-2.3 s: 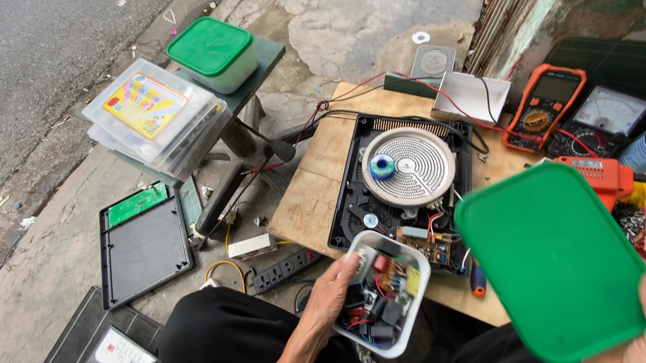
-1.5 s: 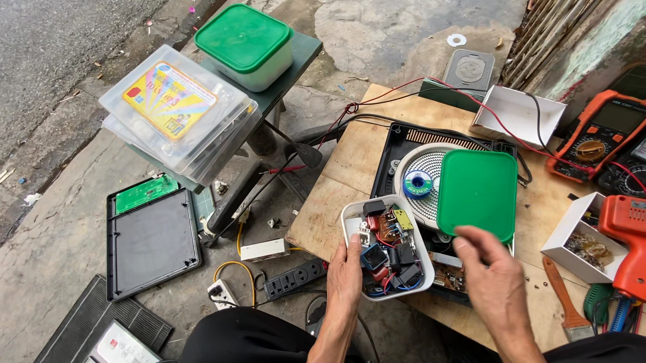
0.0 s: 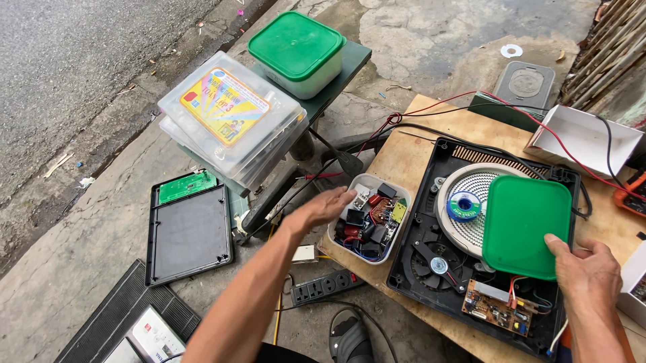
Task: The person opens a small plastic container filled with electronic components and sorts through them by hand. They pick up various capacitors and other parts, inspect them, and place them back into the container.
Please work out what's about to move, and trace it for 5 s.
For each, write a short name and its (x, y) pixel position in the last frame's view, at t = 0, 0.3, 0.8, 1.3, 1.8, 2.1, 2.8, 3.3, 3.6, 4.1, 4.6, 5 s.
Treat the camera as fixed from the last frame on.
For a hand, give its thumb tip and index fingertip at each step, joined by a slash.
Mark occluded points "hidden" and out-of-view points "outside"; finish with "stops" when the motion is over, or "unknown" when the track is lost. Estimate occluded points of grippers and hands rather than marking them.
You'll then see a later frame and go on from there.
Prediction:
white plastic tub of mixed circuit parts: (369, 219) (369, 219) (369, 219) (369, 219) (369, 219) (369, 219) (369, 219) (356, 212) (373, 225) stops
green plastic lid: (527, 226) (529, 231) (530, 248) (532, 267) (488, 260) (457, 242) (453, 246) (416, 226) (375, 221) stops
left hand: (356, 190)/(347, 186) (341, 202)/(342, 193) (371, 236)/(364, 211) (380, 237)/(369, 205) (363, 235)/(361, 221) (357, 233)/(353, 217) (354, 221)/(351, 212) (327, 189)/(344, 194) (348, 213)/(345, 196) (344, 204)/(346, 195) (344, 205)/(348, 200) (328, 221)/(318, 212)

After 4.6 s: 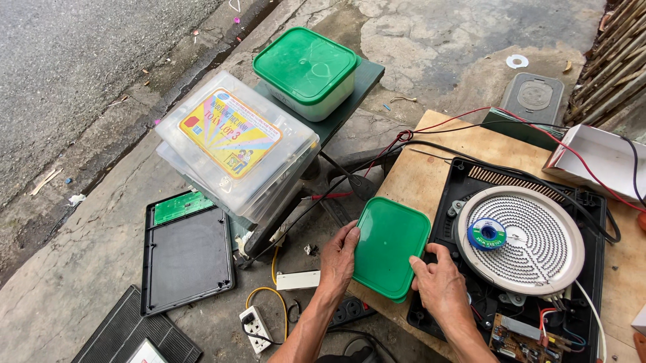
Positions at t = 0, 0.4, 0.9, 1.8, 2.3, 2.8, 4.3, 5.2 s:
white plastic tub of mixed circuit parts: (390, 253) (387, 254) (386, 255) (364, 254) (362, 270) (368, 265) (388, 253) (388, 253)
green plastic lid: (390, 247) (388, 246) (384, 242) (362, 245) (355, 252) (366, 254) (388, 249) (388, 249)
white plastic tub of capacitors: (310, 84) (310, 84) (310, 84) (310, 84) (310, 84) (310, 84) (310, 84) (343, 84)
green plastic lid: (305, 65) (305, 65) (305, 65) (305, 65) (305, 65) (305, 65) (305, 65) (342, 64)
left hand: (357, 231)/(360, 223) (343, 253)/(328, 238) (350, 269)/(338, 255) (348, 264)/(317, 242) (328, 267)/(325, 255) (344, 271)/(329, 247) (351, 246)/(345, 232) (339, 61)/(295, 62)
right hand: (415, 259)/(422, 251) (424, 244)/(443, 228) (413, 210)/(414, 195) (405, 241)/(405, 237) (410, 234)/(392, 236) (402, 249)/(402, 232) (359, 59)/(364, 72) (381, 76)/(394, 78)

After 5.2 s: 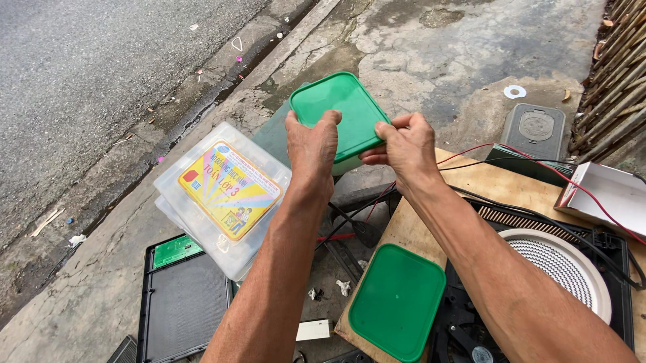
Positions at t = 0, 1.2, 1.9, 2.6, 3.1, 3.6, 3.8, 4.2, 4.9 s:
white plastic tub of capacitors: (341, 133) (406, 311) (401, 311) (419, 316) (424, 330) (398, 308) (402, 312) (412, 323) (412, 323)
green plastic lid: (339, 115) (406, 298) (406, 309) (409, 305) (409, 300) (351, 247) (320, 213) (219, 188) (230, 207)
left hand: (336, 115)/(292, 113) (424, 314)/(373, 254) outside/(400, 291) outside/(398, 287) (359, 327)/(392, 300) (347, 281)/(342, 261) (313, 258)/(300, 232) (196, 215)/(167, 217) (430, 308)/(420, 303)
right hand: (379, 123)/(393, 125) (452, 346)/(442, 338) outside/(433, 315) outside/(431, 315) (436, 362)/(428, 323) (426, 346)/(430, 346) (428, 349)/(422, 343) (439, 353)/(447, 321) (596, 354)/(586, 309)

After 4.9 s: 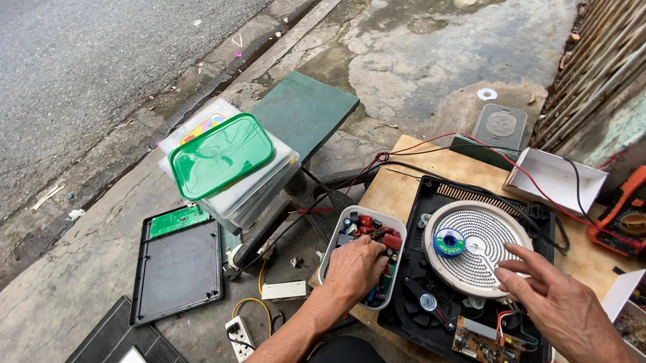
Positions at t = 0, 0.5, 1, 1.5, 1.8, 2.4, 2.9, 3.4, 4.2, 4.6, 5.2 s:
small dark cylindrical capacitor: hidden hidden (403, 268) (457, 293) (463, 292) (459, 292) (458, 292) stops
left hand: (387, 257)/(379, 255) (394, 249)/(377, 255) (406, 278)/(406, 266) (456, 304)/(451, 281) (461, 299)/(464, 281) (457, 301)/(460, 280) (455, 301)/(456, 278) (452, 299)/(453, 275) stops
right hand: (500, 278)/(501, 249) (493, 296)/(495, 262) (450, 294)/(438, 271) (465, 308)/(463, 289) (470, 308)/(466, 292) (468, 303)/(462, 288) (466, 305)/(462, 289) (461, 308)/(461, 293) stops

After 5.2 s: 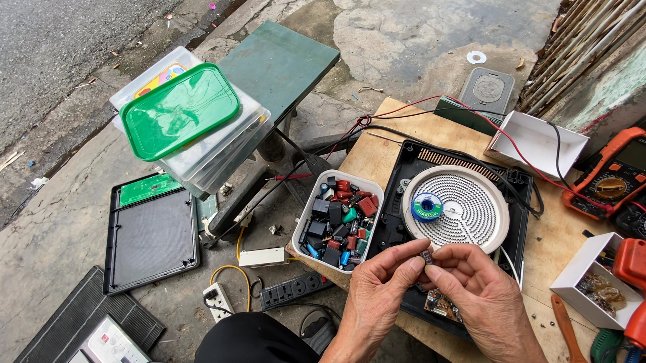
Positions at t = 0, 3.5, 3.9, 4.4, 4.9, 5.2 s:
small dark teal capacitor: hidden hidden hidden (389, 204) (429, 320) (435, 315)
left hand: (421, 262)/(427, 241) (348, 220)/(351, 209) (348, 217)/(346, 213) (386, 211)/(388, 206) (430, 310)/(422, 308) (436, 324)/(432, 308)

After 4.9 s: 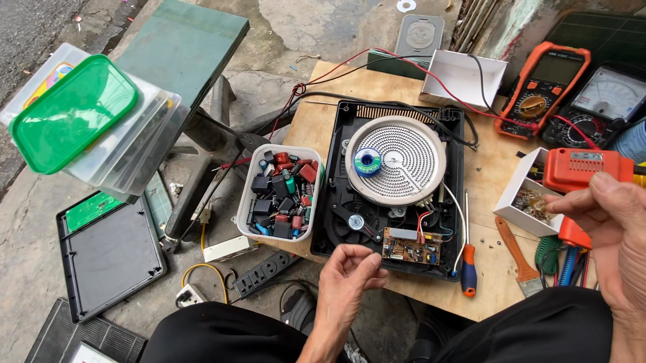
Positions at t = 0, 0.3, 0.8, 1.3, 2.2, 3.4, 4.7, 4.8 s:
left hand: (377, 255)/(372, 255) (386, 266)/(384, 253) (388, 269)/(385, 252) (392, 272)/(386, 243) (387, 270)/(387, 258) (352, 286)/(348, 260) (281, 213)/(272, 210) (283, 211)/(274, 211)
right hand: (593, 180)/(569, 198) (568, 180)/(550, 200) (530, 187)/(512, 206) (402, 261)/(396, 262) (402, 263)/(392, 257) (391, 257)/(385, 253) (299, 204)/(305, 204) (299, 200)/(305, 204)

